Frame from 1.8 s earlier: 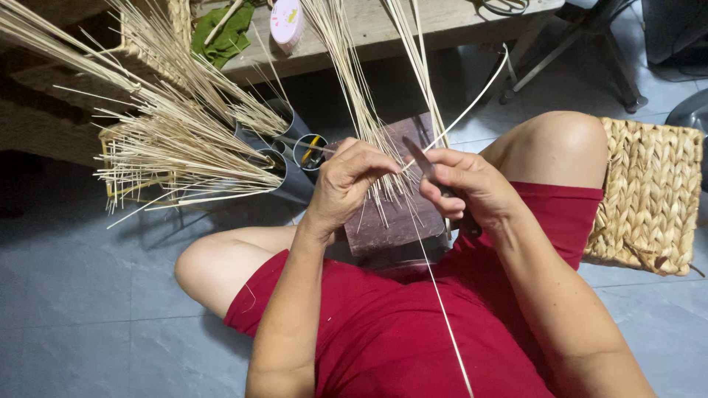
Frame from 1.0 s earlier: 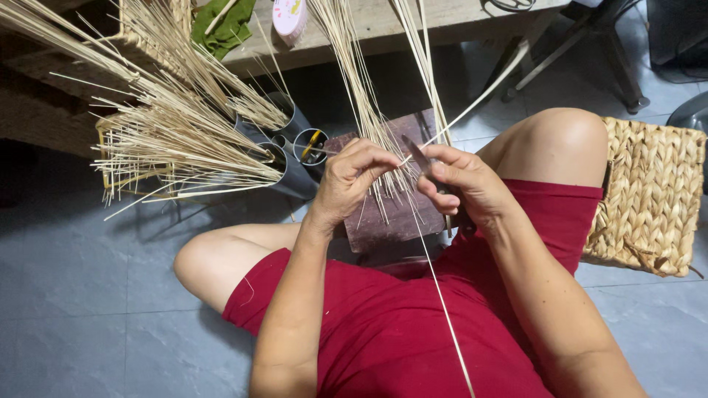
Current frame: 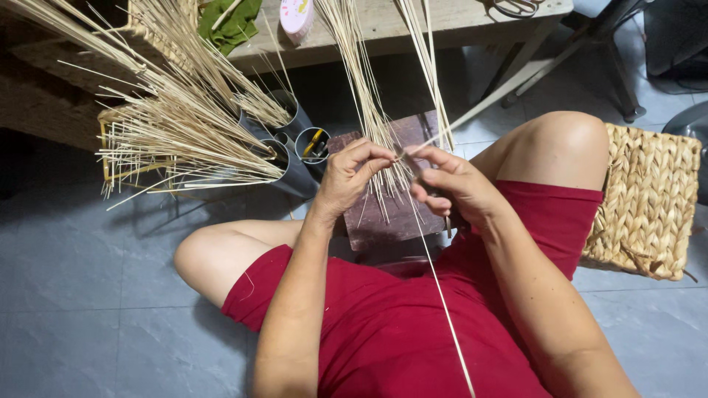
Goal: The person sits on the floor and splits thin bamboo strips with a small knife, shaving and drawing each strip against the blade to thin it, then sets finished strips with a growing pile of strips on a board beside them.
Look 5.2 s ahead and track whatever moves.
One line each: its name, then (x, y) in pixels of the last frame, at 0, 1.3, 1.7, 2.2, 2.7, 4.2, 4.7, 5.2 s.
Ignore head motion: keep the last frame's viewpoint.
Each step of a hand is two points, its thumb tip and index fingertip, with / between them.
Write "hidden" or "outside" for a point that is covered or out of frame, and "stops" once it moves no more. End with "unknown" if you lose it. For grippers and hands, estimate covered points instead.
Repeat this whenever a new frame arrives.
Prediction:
small knife with dark handle: (426, 182) (427, 177) (425, 178) (411, 192) (404, 194) (402, 168) (413, 140) (424, 111)
thin flexible bamboo strip: (398, 157) (393, 153) (391, 155) (383, 167) (380, 170) (378, 187) (378, 212) (358, 193)
left hand: (388, 161)/(390, 157) (384, 158)/(388, 154) (378, 159)/(385, 155) (374, 167)/(379, 163) (374, 165)/(378, 162) (383, 175)/(392, 186) (380, 214)/(388, 225) (362, 180)/(376, 187)
right hand: (424, 172)/(407, 155) (421, 160)/(404, 144) (417, 161)/(401, 145) (396, 176)/(381, 162) (389, 176)/(374, 160) (395, 164)/(395, 128) (447, 115)/(461, 78) (449, 116)/(439, 104)

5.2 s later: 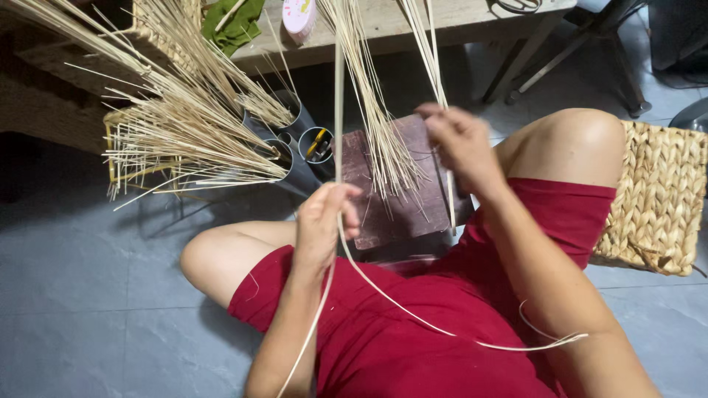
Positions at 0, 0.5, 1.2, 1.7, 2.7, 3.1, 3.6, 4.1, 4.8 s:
small knife with dark handle: (407, 116) (418, 84) outside (451, 21) outside outside outside (401, 28) (354, 11)
thin flexible bamboo strip: (338, 205) (371, 160) (371, 66) (355, 43) (373, 80) (344, 22) (342, 43) (375, 80) (353, 57)
left hand: (342, 190)/(358, 197) (366, 162)/(383, 168) (366, 99)/(380, 99) (363, 64)/(372, 57) (374, 106)/(385, 102) (341, 52)/(347, 42) (345, 59)/(341, 45) (377, 92)/(378, 80) (366, 98)/(362, 81)
right hand: (433, 121)/(423, 108) (394, 45)/(392, 58) outside outside outside outside outside (385, 29)/(395, 41) (341, 7)/outside

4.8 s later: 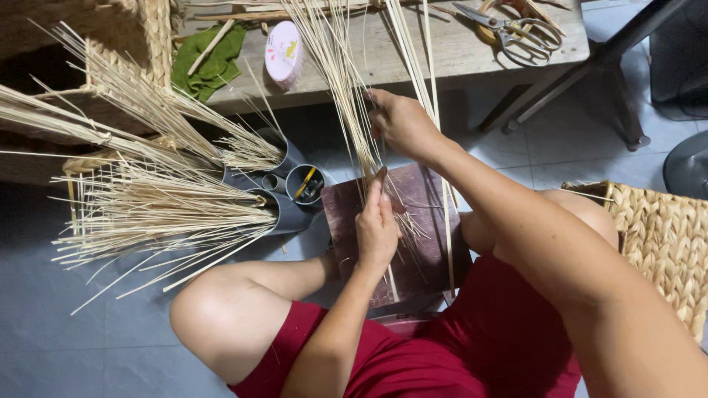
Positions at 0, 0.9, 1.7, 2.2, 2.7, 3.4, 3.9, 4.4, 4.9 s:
small knife with dark handle: (378, 108) (369, 118) (459, 103) (517, 110) (595, 175) outside outside outside outside
long flat bamboo strip: (437, 122) (437, 122) (456, 130) (494, 136) (526, 245) outside outside outside outside
left hand: (386, 195)/(380, 172) (388, 192)/(368, 163) (417, 195)/(411, 182) (425, 213)/(422, 191) (347, 359)/(362, 345) outside outside outside outside
right hand: (362, 105)/(349, 84) (349, 117)/(354, 110) (434, 98)/(444, 98) (487, 62)/(490, 68) (584, 136)/(587, 146) outside outside/(383, 390) outside outside

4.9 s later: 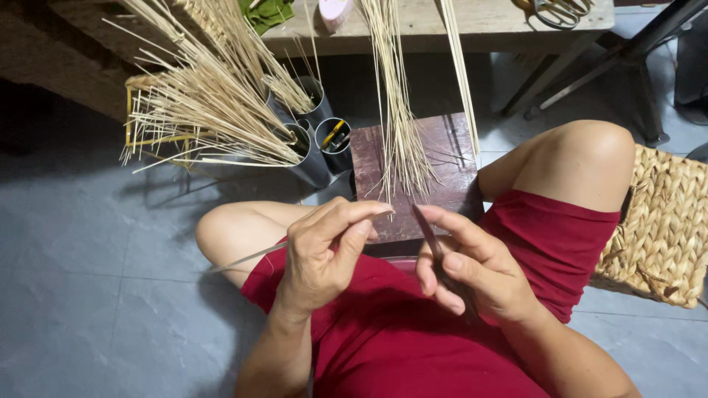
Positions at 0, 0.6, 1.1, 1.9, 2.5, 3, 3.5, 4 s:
small knife with dark handle: (442, 263) (441, 262) (442, 263) (443, 269) (451, 265) (488, 239) (506, 225) (473, 244)
long flat bamboo strip: (288, 243) (303, 237) (312, 244) (324, 247) (335, 253) (364, 245) (412, 223) (428, 216)
left hand: (367, 220)/(382, 207) (396, 220)/(399, 209) (400, 218)/(400, 204) (408, 220)/(407, 210) (420, 225)/(421, 214) (411, 228)/(418, 216) (403, 228)/(413, 219) (415, 225)/(422, 214)
right hand: (450, 259)/(421, 211) (455, 248)/(414, 213) (455, 246)/(420, 208) (455, 249)/(423, 211) (462, 245)/(442, 225) (499, 221)/(476, 192) (514, 206)/(494, 184) (481, 210)/(464, 195)

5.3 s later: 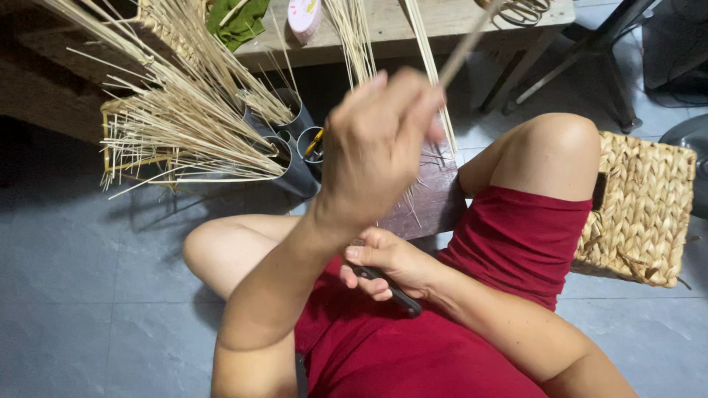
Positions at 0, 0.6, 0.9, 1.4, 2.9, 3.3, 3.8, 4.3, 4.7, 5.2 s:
small knife with dark handle: (376, 274) (415, 223) (387, 245) (410, 240) (415, 207) (467, 195) (439, 213) (457, 234) (441, 261) (452, 272)
long flat bamboo strip: (434, 94) (421, 133) (393, 107) (298, 54) (280, 134) (240, 214) (309, 249) (315, 236) (308, 211) (237, 251)
left hand: (428, 98)/(432, 108) (413, 153)/(405, 159) (394, 111)/(399, 120) (289, 28)/(306, 33) (271, 122)/(273, 114) (234, 212)/(249, 215) (393, 225)/(393, 193) (402, 215)/(405, 205) (403, 229)/(404, 217) (395, 257)/(408, 235)
right hand: (353, 248)/(347, 256) (401, 188)/(392, 180) (365, 218)/(364, 220) (384, 203)/(378, 207) (390, 195)/(383, 198) (440, 191)/(435, 190) (411, 217)/(408, 214) (466, 223)/(432, 194) (451, 261)/(424, 225) (468, 273)/(435, 247)

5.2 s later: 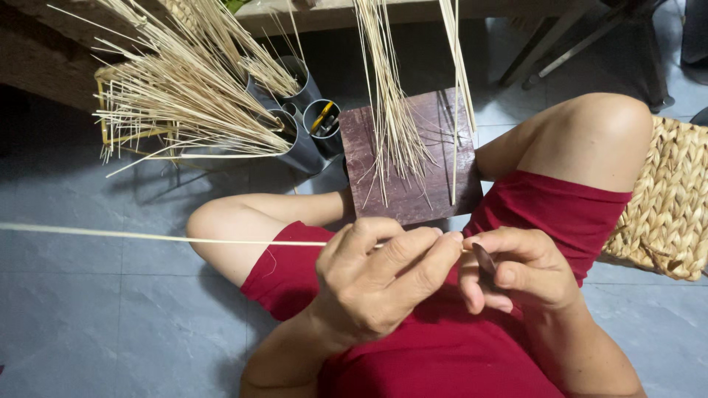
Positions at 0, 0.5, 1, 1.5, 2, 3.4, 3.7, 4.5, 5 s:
small knife with dark handle: (489, 269) (475, 261) (469, 259) (468, 260) (469, 260) (465, 263) (463, 263) (458, 260) (456, 257)
long flat bamboo strip: (254, 242) (334, 207) (338, 204) (336, 202) (337, 203) (328, 213) (326, 216) (324, 221) (327, 226)
left hand: (434, 256)/(453, 234) (436, 227)/(435, 216) (431, 223)/(430, 212) (430, 224)/(428, 215) (429, 223)/(429, 214) (424, 228)/(424, 220) stops
right hand: (508, 270)/(471, 240) (493, 252)/(452, 223) (485, 247)/(446, 218) (482, 247)/(444, 221) (482, 247)/(444, 224) (474, 251)/(445, 228) (472, 251)/(443, 228) (464, 246)/(441, 225) (461, 242)/(441, 225)

